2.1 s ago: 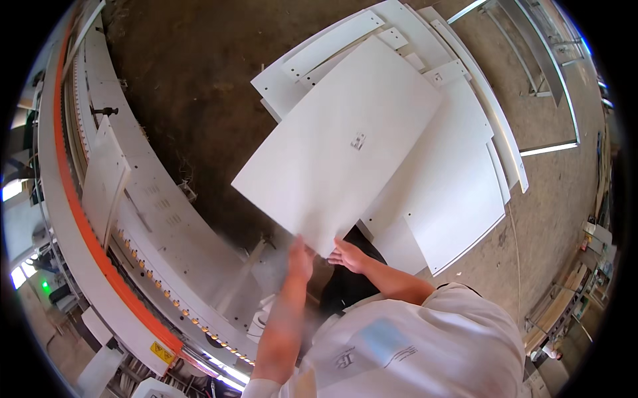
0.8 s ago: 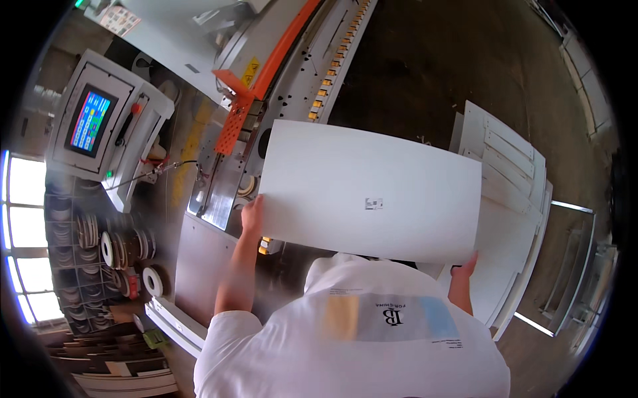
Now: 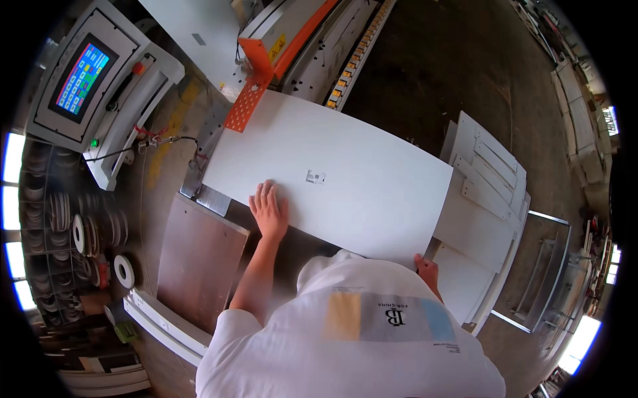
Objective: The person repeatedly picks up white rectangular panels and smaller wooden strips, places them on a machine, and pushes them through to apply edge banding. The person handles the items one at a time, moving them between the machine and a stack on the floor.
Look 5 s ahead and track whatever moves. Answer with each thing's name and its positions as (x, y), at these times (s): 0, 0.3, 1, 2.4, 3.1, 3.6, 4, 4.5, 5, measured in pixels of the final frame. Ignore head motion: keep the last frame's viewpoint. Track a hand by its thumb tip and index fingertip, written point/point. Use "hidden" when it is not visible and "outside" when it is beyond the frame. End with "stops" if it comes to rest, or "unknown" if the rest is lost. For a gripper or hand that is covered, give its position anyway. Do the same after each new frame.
large white panel: (329, 177) (337, 167) (368, 124) outside stops
long white strip: (485, 189) (485, 189) (485, 189) (497, 192) (489, 222) (486, 233) (505, 222) (513, 158) (494, 140)
medium white strip with label: (504, 193) (504, 193) (504, 193) (504, 193) (489, 186) (485, 182) (513, 139) (417, 135) (257, 286)
left hand: (284, 200)/(274, 186) (288, 184)/(278, 170) (330, 147)/(327, 137) (441, 174)/(451, 164) (466, 175)/(475, 167) (463, 181)/(461, 182) (474, 165)/(481, 155) (406, 141)/(404, 141) (253, 286)/(253, 279)
right hand: (417, 256)/(417, 269) (421, 243)/(420, 257) (435, 198)/(425, 203) (446, 220)/(437, 224) (455, 219)/(449, 236) (461, 247)/(446, 247) (476, 249)/(462, 250) (490, 201)/(478, 201) (496, 137)/(479, 146)

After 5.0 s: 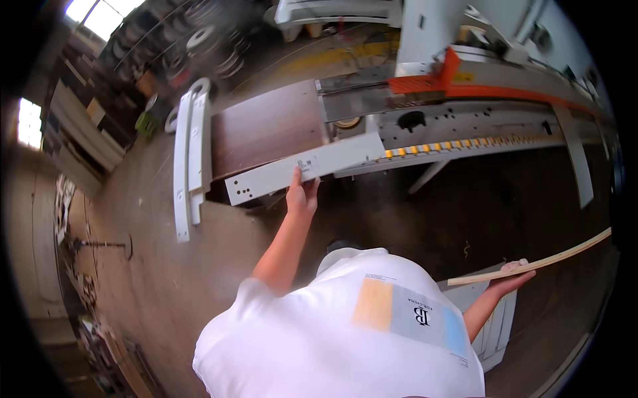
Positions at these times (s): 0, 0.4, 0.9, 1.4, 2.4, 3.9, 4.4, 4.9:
long white strip: (533, 265) (515, 214) (468, 180) (280, 81) (188, 167) (203, 139) stops
medium white strip with label: (304, 167) (223, 152) (198, 140) (198, 140) (198, 140) hidden hidden hidden
left hand: (296, 170)/(301, 167) (222, 158)/(228, 153) (218, 127)/(228, 124) (283, 196)/(257, 161) (190, 212)/(187, 204) (354, 130)/(360, 125) (407, 241)/(411, 239) (387, 256)/(386, 252)
right hand: (535, 271)/(519, 265) (541, 221)/(536, 205) (477, 172)/(479, 170) (287, 169)/(290, 157) (335, 191)/(336, 183) (402, 279)/(400, 283) (427, 300)/(428, 303) (458, 309)/(463, 304)

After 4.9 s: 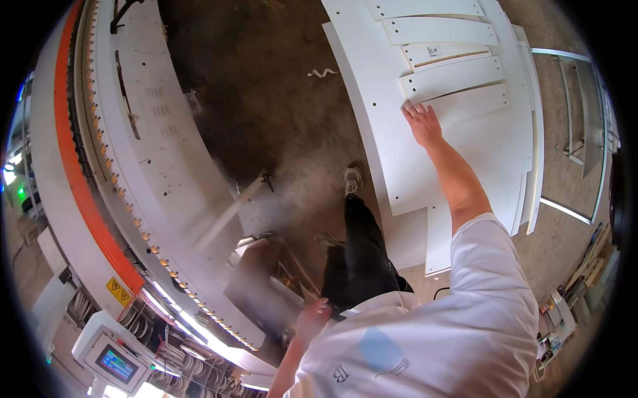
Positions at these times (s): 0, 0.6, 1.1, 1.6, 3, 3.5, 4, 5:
short white drilled strip: (454, 78) (454, 78) (457, 72) (395, 168) (203, 338) (195, 314) (184, 323) (120, 383)
short white drilled strip: (462, 103) (462, 96) (455, 96) (407, 143) (230, 353) (235, 333) (209, 309) (194, 313)
left hand: (328, 309)/(326, 300) (333, 296)/(331, 289) (336, 293)/(334, 287) (342, 286)/(339, 276) (204, 286)/(209, 281) (186, 281)/(191, 274) (187, 286)/(186, 287) (228, 305)/(205, 279)
right hand: (415, 120)/(406, 108) (431, 103)/(416, 75) (421, 109)/(407, 83) (366, 167)/(354, 127) outside/(143, 394) outside/(144, 371) (196, 370)/(130, 328) (194, 351)/(136, 317)

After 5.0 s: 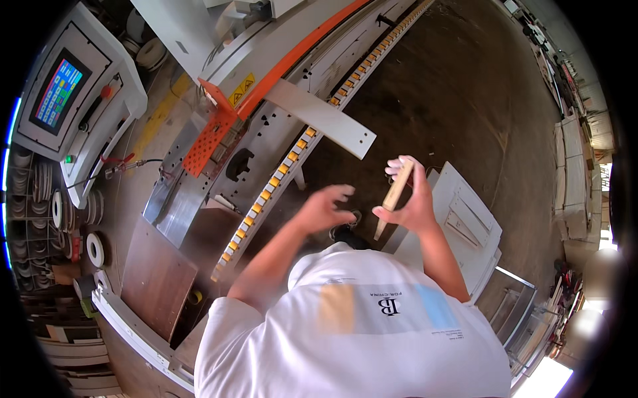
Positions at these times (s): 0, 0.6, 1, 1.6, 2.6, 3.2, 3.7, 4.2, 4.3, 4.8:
short white drilled strip: (394, 197) (313, 190) (281, 188) (273, 183) (319, 104) stops
short white drilled strip: (469, 219) (469, 219) (469, 219) (469, 219) (469, 219) (469, 219) (467, 221) (473, 208) (473, 206) (483, 203)
left hand: (353, 217)/(350, 190) (299, 195)/(303, 191) (253, 179)/(252, 174) (246, 176)/(226, 171) (295, 163)/(292, 153) (342, 254)/(339, 247) (348, 254)/(345, 250) (348, 256)/(343, 254) (347, 258)/(342, 257) (377, 241)/(374, 237)
right hand: (376, 210)/(403, 158) (352, 218)/(359, 197) (331, 226)/(336, 224) (355, 222)/(359, 212) (392, 264)/(395, 263) (444, 222)/(455, 215) (456, 229)/(462, 213) (464, 210)/(466, 195) (463, 210)/(465, 196) (471, 210)/(488, 200)

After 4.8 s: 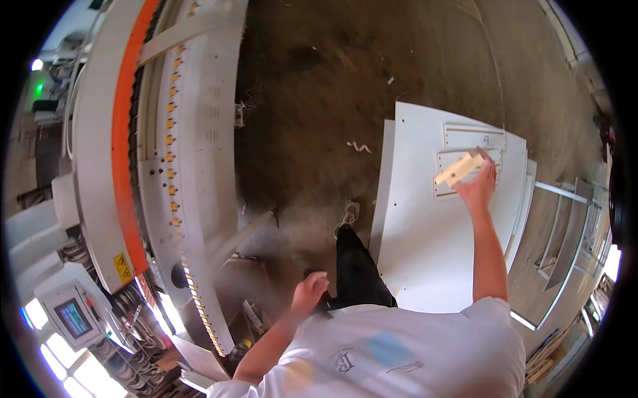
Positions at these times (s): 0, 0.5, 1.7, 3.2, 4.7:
short white drilled strip: (456, 167) (293, 285) (205, 291) outside outside
short white drilled strip: (466, 172) (306, 296) (248, 362) (268, 335) (204, 286)
left hand: (325, 283)/(324, 275) (309, 297)/(298, 270) (192, 289)/(194, 281) (202, 267)/(190, 257) (188, 286)/(180, 283)
right hand: (455, 176)/(478, 151) (294, 320)/(297, 263) (246, 369)/(224, 351) (263, 346)/(256, 319) (253, 295)/(256, 273)

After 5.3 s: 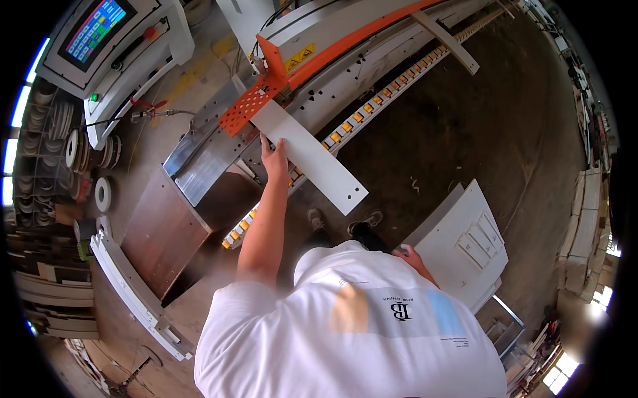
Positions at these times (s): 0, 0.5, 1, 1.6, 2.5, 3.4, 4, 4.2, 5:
short white drilled strip: (309, 156) (336, 133) (375, 90) (375, 90) (375, 90) (375, 90) hidden hidden hidden
short white grooved strip: hidden hidden (481, 255) (484, 247) (487, 244) (496, 230) (475, 230) (479, 226) (471, 212)
short white grooved strip: hidden hidden (481, 243) (481, 243) (482, 240) (489, 233) (463, 237) (463, 230) (458, 200)
short white grooved strip: hidden hidden (490, 232) (490, 232) (490, 232) (489, 230) (457, 240) (455, 229) (401, 176)
left hand: (282, 140)/(263, 132) (306, 112)/(285, 103) (336, 130)/(327, 115) (354, 230)/(354, 223) (369, 229)/(364, 227) (371, 230)/(364, 230) (378, 235)/(373, 235) (385, 235)/(381, 231) (391, 207)/(396, 184)
right hand: (394, 252)/(402, 245) (394, 256)/(398, 251) (399, 271)/(403, 271) (451, 248)/(459, 240) (466, 246)/(472, 232) (479, 235)/(485, 220) (445, 235)/(455, 221) (445, 233)/(459, 221) (457, 216)/(478, 180)

